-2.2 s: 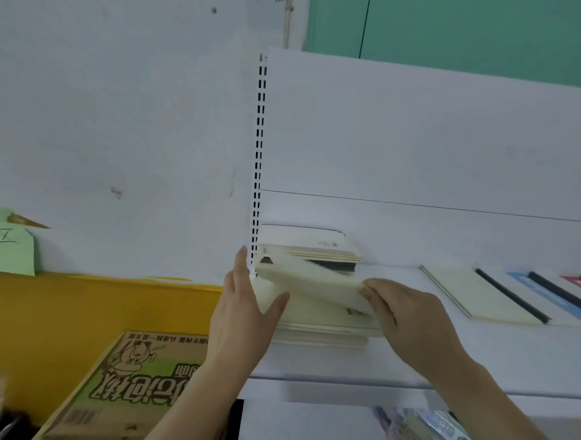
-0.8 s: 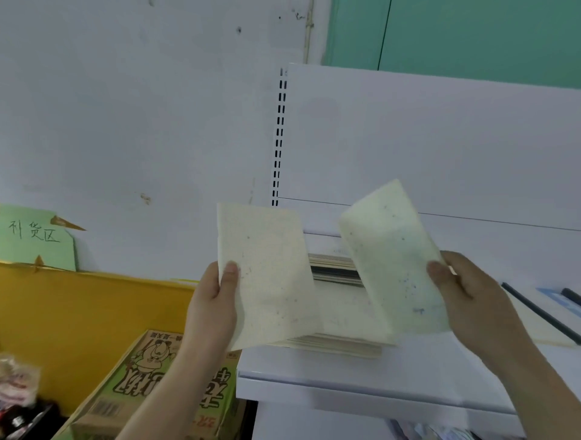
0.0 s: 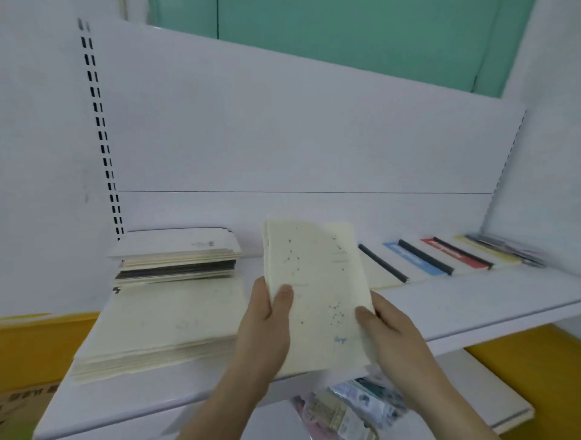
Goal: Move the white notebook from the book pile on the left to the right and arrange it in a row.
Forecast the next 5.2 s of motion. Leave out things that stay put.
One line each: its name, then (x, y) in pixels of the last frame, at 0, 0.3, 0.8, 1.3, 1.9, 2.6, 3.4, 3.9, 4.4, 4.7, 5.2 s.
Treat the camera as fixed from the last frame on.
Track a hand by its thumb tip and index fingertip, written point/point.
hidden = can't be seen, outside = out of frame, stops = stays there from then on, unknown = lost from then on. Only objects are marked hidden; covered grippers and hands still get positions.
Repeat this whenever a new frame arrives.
cream notebook with blue speckles: (316, 295) (375, 271) (364, 262) (365, 260) (364, 262) (358, 264) stops
cream notebook with orange speckles: (168, 316) (168, 316) (168, 316) (168, 316) (168, 316) (168, 316) (190, 272) (149, 283) (121, 300) (151, 300) hidden
cream notebook with green speckles: hidden hidden hidden hidden hidden hidden (177, 336) (177, 336) (181, 313) (122, 291) (205, 293)
left hand: (280, 282)/(287, 283) (347, 263)/(325, 247) (341, 254)/(337, 262) (371, 288)/(342, 264) (364, 286)/(342, 259) (268, 283)/(251, 270) (155, 292)/(113, 255) (108, 301)/(99, 272) (58, 321)/(51, 288) (111, 305)/(113, 282) (208, 304)/(200, 282)
right hand: (360, 303)/(342, 296) (404, 272)/(403, 250) (384, 260)/(380, 257) (387, 284)/(376, 262) (385, 280)/(375, 255) (295, 303)/(282, 270) (237, 278)/(238, 280) (225, 330)/(220, 291) (246, 275)/(237, 270) (210, 305)/(211, 287) (241, 353)/(241, 311)

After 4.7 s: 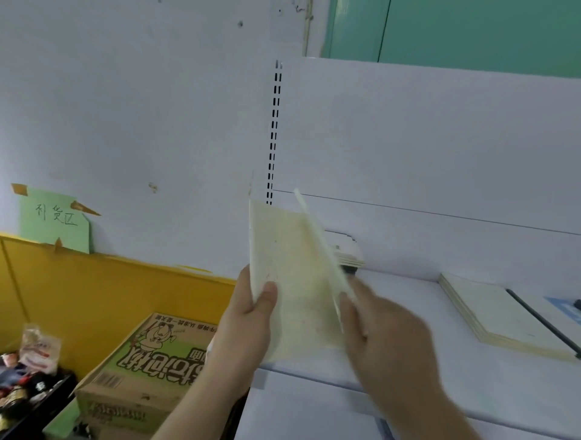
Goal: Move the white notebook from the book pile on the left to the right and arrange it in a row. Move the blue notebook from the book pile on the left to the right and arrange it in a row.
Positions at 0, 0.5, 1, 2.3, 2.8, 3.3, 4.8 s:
cream notebook with green speckles: (327, 263) (360, 284) outside (515, 286) (539, 302) (535, 306) (503, 308)
notebook with blue stripe: hidden (269, 306) (269, 306) (269, 306) (269, 306) (269, 306) (311, 303)
left hand: (270, 276)/(274, 258) (336, 299)/(333, 278) (478, 330)/(464, 308) (462, 295)/(461, 272) (528, 344)/(492, 302) (518, 339)/(486, 297) (305, 322)/(295, 298)
right hand: (344, 299)/(343, 284) (361, 352)/(364, 315) (567, 399)/outside (510, 326)/(519, 283) (549, 338)/(540, 301) (546, 347)/(534, 310) (340, 325)/(328, 316)

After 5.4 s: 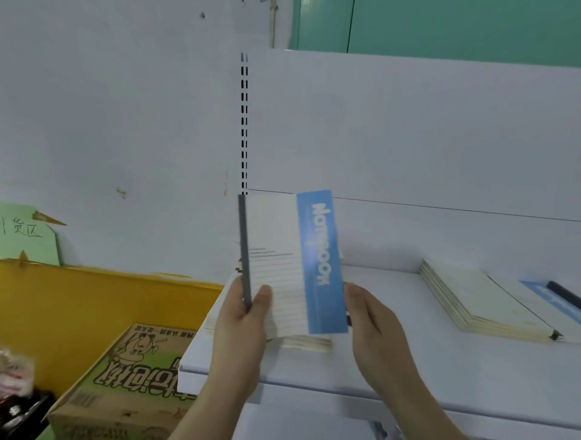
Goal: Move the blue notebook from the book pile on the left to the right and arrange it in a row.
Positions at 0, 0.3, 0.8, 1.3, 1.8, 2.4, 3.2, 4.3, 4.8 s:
notebook with blue stripe: (292, 265) (248, 274) (251, 278) (330, 283) (500, 306) hidden hidden hidden hidden
notebook with blue stripe: hidden (311, 299) (329, 247) (387, 302) outside outside (555, 310) (566, 311) (550, 306)
left hand: (266, 284)/(271, 272) (221, 290)/(227, 273) (229, 289)/(236, 274) (352, 331)/(357, 302) (575, 363)/outside outside outside/(533, 311) outside/(556, 290) (554, 351)/(507, 330)
right hand: (351, 288)/(329, 296) (300, 334)/(297, 318) (388, 268)/(370, 276) (439, 349)/(433, 327) outside outside outside outside outside/(550, 351)

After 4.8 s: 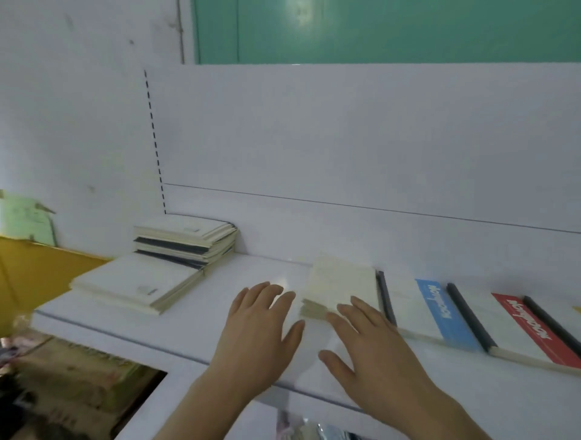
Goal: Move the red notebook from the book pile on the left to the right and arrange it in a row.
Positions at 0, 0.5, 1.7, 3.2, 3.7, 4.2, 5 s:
notebook with red stripe: (136, 278) (136, 278) (152, 242) (125, 252) (197, 280) hidden hidden
notebook with red stripe: hidden hidden hidden (55, 239) (146, 285) (401, 372) (566, 323)
left hand: (299, 320)/(290, 305) (101, 315)/(106, 288) (81, 241)/(110, 244) (80, 257)/(84, 246) (161, 298)/(159, 270) (366, 360)/(365, 310) (555, 379)/(515, 304)
right hand: (324, 351)/(334, 329) (104, 334)/(143, 291) (107, 243)/(98, 256) (131, 267)/(127, 277) (195, 329)/(199, 313) outside/(495, 434) outside

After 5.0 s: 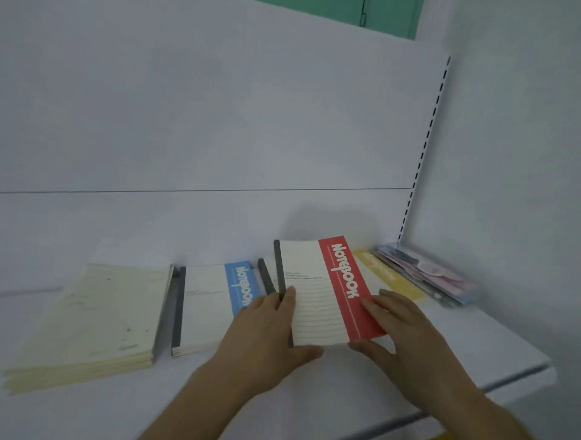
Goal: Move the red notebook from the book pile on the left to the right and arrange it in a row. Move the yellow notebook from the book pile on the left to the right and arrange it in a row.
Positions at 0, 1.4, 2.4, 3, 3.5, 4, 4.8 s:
notebook with red stripe: (325, 290) (310, 288) (302, 287) stops
left hand: (326, 344)/(297, 275) (310, 316)/(288, 281) outside unknown
right hand: (350, 343)/(359, 294) (339, 314)/(328, 281) outside unknown

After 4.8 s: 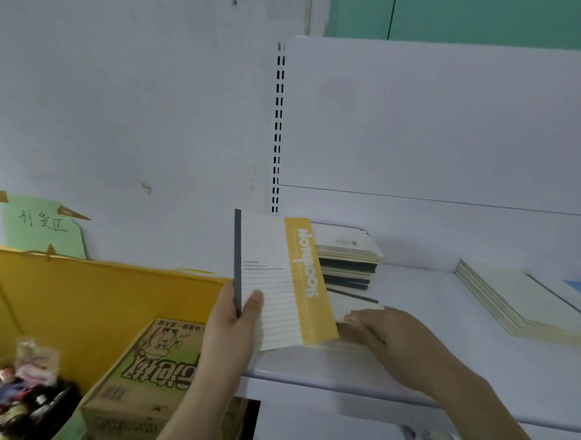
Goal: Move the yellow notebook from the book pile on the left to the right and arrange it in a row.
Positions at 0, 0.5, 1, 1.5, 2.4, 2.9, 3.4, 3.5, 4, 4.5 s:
notebook with yellow stripe: (283, 279) (286, 278) (331, 280) (522, 316) hidden hidden hidden hidden hidden hidden
notebook with yellow stripe: (350, 308) (373, 262) (394, 301) outside outside outside outside outside outside outside
left hand: (258, 287)/(260, 279) (270, 284)/(273, 275) (350, 307)/(359, 303) (576, 363)/(566, 327) outside outside outside outside outside outside
right hand: (351, 315)/(349, 329) (422, 273)/(402, 279) (452, 327)/(427, 337) outside outside outside outside outside outside outside

